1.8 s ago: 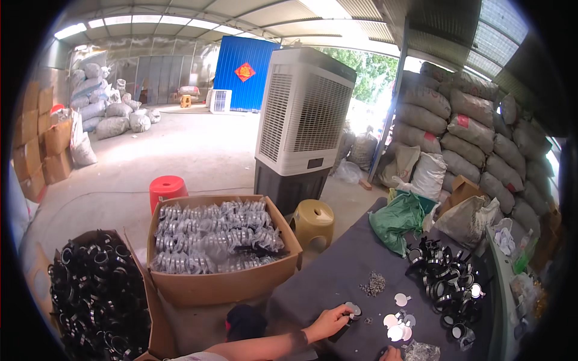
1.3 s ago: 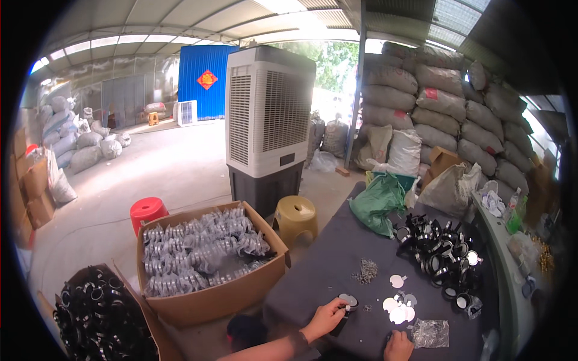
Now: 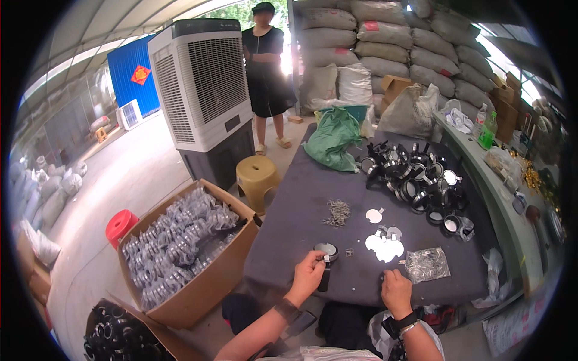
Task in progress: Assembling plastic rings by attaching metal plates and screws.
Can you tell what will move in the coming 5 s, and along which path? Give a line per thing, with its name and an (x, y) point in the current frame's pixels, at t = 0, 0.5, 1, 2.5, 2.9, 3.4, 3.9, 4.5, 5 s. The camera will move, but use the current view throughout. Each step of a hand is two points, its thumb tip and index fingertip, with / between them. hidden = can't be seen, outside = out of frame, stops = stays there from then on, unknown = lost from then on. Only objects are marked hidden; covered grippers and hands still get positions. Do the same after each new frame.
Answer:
black plastic ring with handle and metal lid: (326, 253) (326, 253) (327, 253) (325, 252) (326, 252) (327, 251) (325, 252) (328, 248) (341, 247)
left hand: (322, 262)/(324, 255) (322, 261)/(325, 254) (326, 261)/(328, 254) (322, 261)/(323, 253) (323, 262)/(325, 254) (325, 261)/(326, 253) (323, 262)/(324, 255) (325, 258)/(328, 250) (344, 255)/(345, 247)

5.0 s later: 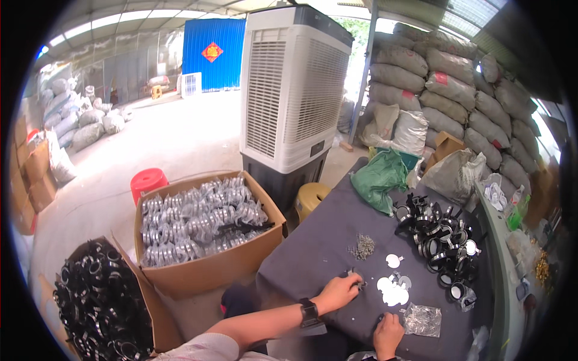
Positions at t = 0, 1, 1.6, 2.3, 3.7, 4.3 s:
black plastic ring with handle and metal lid: (356, 279) (366, 281) (374, 285) stops
left hand: (356, 287)/(359, 280) (356, 307)/(375, 287) (282, 183)/(271, 175) (425, 201)/(438, 173) (341, 246)/(345, 222) (335, 253)/(334, 230)

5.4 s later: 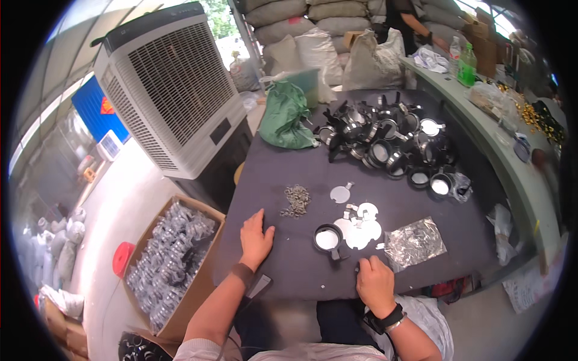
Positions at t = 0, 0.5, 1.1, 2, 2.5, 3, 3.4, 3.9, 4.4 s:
large white and gray air cooler: (181, 108) (181, 108) (181, 108) (189, 144) (188, 148) (195, 156) (178, 127) stops
left hand: (271, 229)/(261, 210) (272, 231)/(264, 215) (206, 188)/(199, 186) (197, 161)/(173, 165) (195, 159)/(170, 164) (197, 157)/(173, 163) (199, 165)/(177, 165) (199, 163)/(175, 161) (199, 163)/(175, 160)
right hand: (363, 270)/(363, 268) (364, 273)/(362, 267) (378, 263)/(378, 258) (412, 272)/(412, 272) (403, 266)/(407, 264) (410, 275)/(416, 273) (411, 274)/(413, 268) (420, 268)/(417, 268) (410, 269)/(410, 268)

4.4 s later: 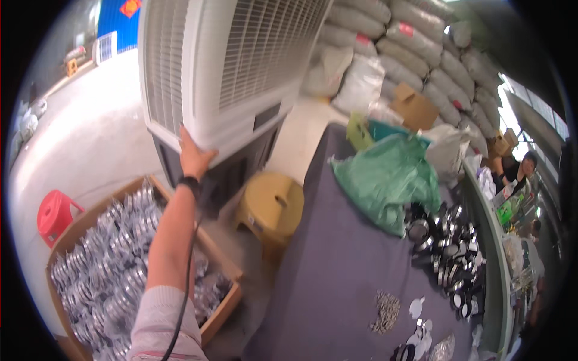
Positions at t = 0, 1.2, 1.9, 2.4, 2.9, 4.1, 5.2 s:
large white and gray air cooler: (224, 81) (226, 55) stops
left hand: (214, 152)/(180, 125) (350, 295)/(374, 243) unknown
right hand: outside outside outside outside (409, 358)/(412, 356) outside outside

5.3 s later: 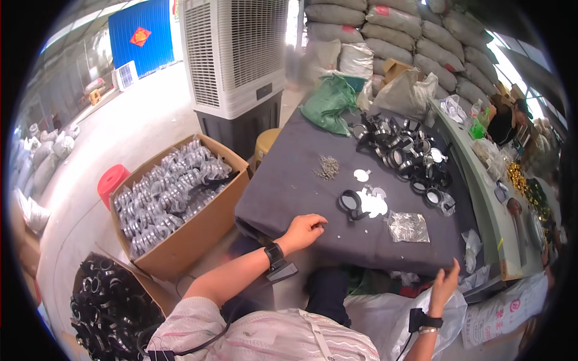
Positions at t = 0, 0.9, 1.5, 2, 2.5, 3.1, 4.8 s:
small black tool: hidden (415, 234) (415, 234) (415, 234) (415, 234) (417, 246) (420, 249)
left hand: (318, 228)/(322, 222) (279, 213)/(280, 207) (277, 202)/(273, 184) (280, 212)/(277, 192) (262, 204)/(260, 186) (198, 278)/(198, 274) (228, 288)/(222, 287)
right hand: (440, 272)/(452, 259) (403, 271)/(404, 270) (351, 311)/(351, 311) (336, 275)/(337, 275) (352, 296)/(354, 297) (427, 249)/(428, 249) (430, 247)/(431, 242)

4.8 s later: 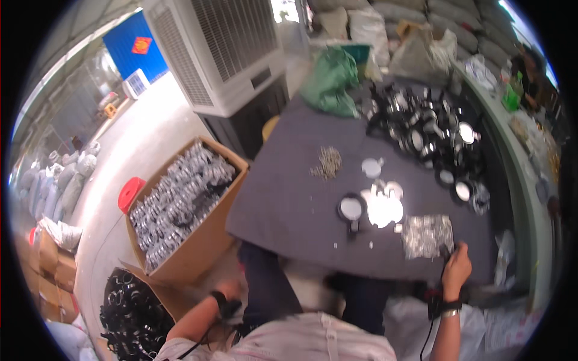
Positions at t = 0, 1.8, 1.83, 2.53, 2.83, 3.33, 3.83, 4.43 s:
black plastic ring with handle and metal lid: (351, 208) (323, 213) (325, 212) (320, 208) stops
round metal plate with tab: (371, 168) (371, 168) (371, 168) (370, 166) (365, 173) (347, 232) stops
left hand: (242, 293)/(237, 291) (321, 232)/(320, 209) (322, 232)/(321, 208) (324, 231)/(318, 206) (323, 227)/(314, 200) (323, 228)/(319, 205) (317, 222)/(318, 207) (312, 218)/(317, 211)
right hand: (457, 251)/(460, 245) (362, 223)/(364, 221) (370, 214)/(371, 212) (385, 163)/(385, 159) (376, 179)/(382, 172) (356, 255)/(356, 252) (357, 237)/(361, 232) (349, 191)/(347, 185)

